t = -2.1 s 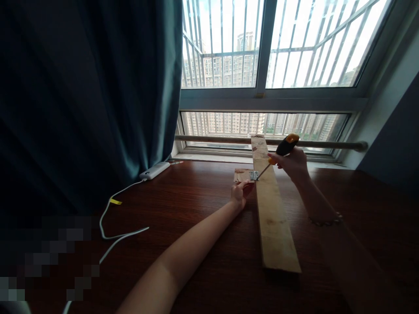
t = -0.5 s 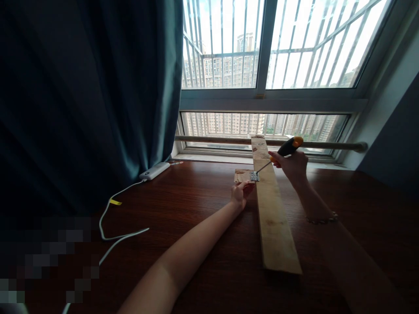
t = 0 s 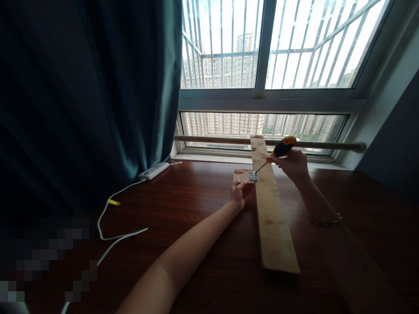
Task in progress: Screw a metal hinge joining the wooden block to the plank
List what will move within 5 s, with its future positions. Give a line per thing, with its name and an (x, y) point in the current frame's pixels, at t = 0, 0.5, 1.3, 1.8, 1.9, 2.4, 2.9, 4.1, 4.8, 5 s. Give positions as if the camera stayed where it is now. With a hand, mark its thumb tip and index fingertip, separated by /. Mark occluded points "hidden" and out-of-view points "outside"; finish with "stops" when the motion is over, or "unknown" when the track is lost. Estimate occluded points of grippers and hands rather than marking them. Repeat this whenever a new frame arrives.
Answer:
black and yellow screwdriver: (277, 153) (280, 151) (275, 155) (272, 156) (273, 156) (273, 154) (277, 153) (267, 157) (275, 152) (275, 153)
right hand: (267, 157)/(274, 157) (271, 158)/(274, 150) (264, 156)/(269, 161) (261, 159)/(264, 161) (261, 160)/(264, 160) (263, 155)/(268, 162) (268, 151)/(271, 158) (258, 158)/(266, 160) (266, 151)/(274, 154) (266, 151)/(274, 154)

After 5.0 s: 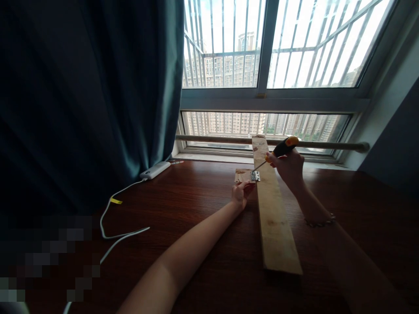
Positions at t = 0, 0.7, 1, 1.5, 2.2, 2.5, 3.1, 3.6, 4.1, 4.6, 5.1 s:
black and yellow screwdriver: (277, 153) (274, 153) (273, 153) (275, 151) (286, 151) (283, 152) (279, 153) (277, 155) (295, 150) (342, 166) (352, 220)
left hand: (250, 182)/(249, 181) (250, 182)/(249, 181) (250, 182)/(249, 182) (250, 182)/(249, 181) (250, 182)/(250, 182) (250, 182)/(250, 182) (250, 182)/(250, 182) (250, 183)/(250, 183) (250, 184)/(251, 183) (248, 182)/(252, 184) (240, 196)/(243, 196)
right hand: (268, 151)/(276, 154) (263, 156)/(269, 154) (264, 155)/(272, 152) (267, 157)/(274, 149) (277, 147)/(286, 147) (276, 149)/(284, 148) (268, 154)/(277, 152) (267, 155)/(279, 153) (293, 141)/(294, 147) (336, 170)/(335, 158) (374, 236)/(342, 219)

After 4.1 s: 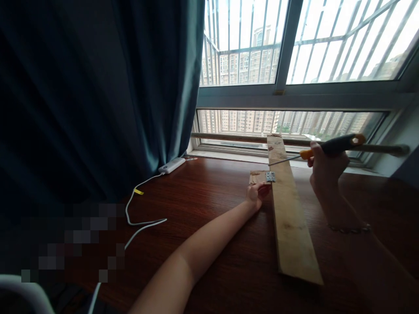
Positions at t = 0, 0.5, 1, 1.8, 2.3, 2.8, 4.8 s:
black and yellow screwdriver: (319, 150) (380, 170) (384, 231) (392, 243) stops
long wooden plank: (289, 209) (289, 209) (289, 209) (289, 209) (289, 209) (292, 206) outside
small wooden block: (258, 178) (260, 179) (263, 179) (260, 178) (266, 172) (410, 189) (410, 189)
left hand: (265, 183)/(266, 183) (262, 182)/(267, 184) (255, 195)/(257, 195) (257, 188)/(256, 187) (276, 178)/(274, 170) (285, 202)/(275, 185) outside
right hand: (317, 141)/(317, 147) (371, 174)/(369, 161) (414, 254)/(371, 230) (353, 222)/(335, 202) (316, 218)/(308, 205) (304, 223)/(294, 220) outside

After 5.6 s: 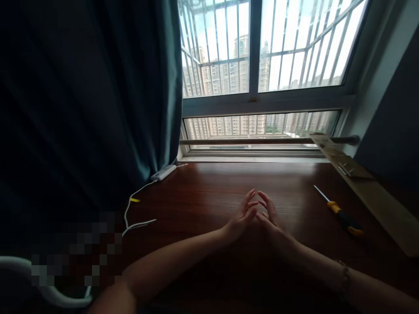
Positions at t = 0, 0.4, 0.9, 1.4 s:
left hand: (255, 209)/(257, 193) (263, 221)/(265, 203) (264, 210)/(264, 217) (269, 231)/(269, 221)
right hand: (258, 214)/(259, 195) (244, 227)/(238, 206) (248, 214)/(247, 217) (247, 229)/(246, 226)

